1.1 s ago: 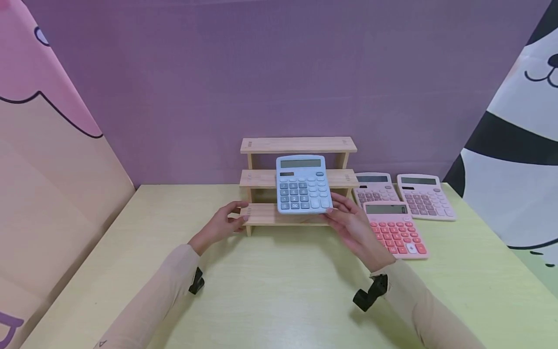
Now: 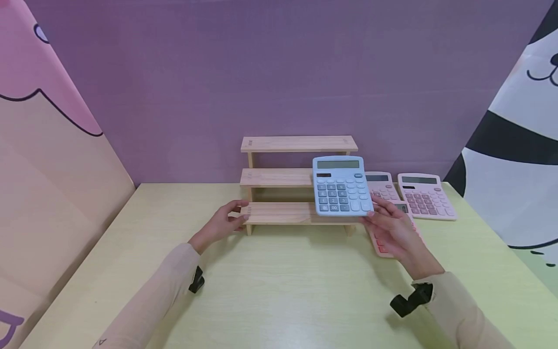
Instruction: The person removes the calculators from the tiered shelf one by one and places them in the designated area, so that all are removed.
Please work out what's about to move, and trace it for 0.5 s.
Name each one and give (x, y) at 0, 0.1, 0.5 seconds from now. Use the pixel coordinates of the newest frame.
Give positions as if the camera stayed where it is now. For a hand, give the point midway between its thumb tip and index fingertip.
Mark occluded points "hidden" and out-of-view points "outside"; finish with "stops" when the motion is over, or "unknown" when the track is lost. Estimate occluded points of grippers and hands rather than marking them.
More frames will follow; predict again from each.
light blue calculator: (342, 186) (346, 186) (363, 188)
right hand: (375, 203) (379, 204) (396, 206)

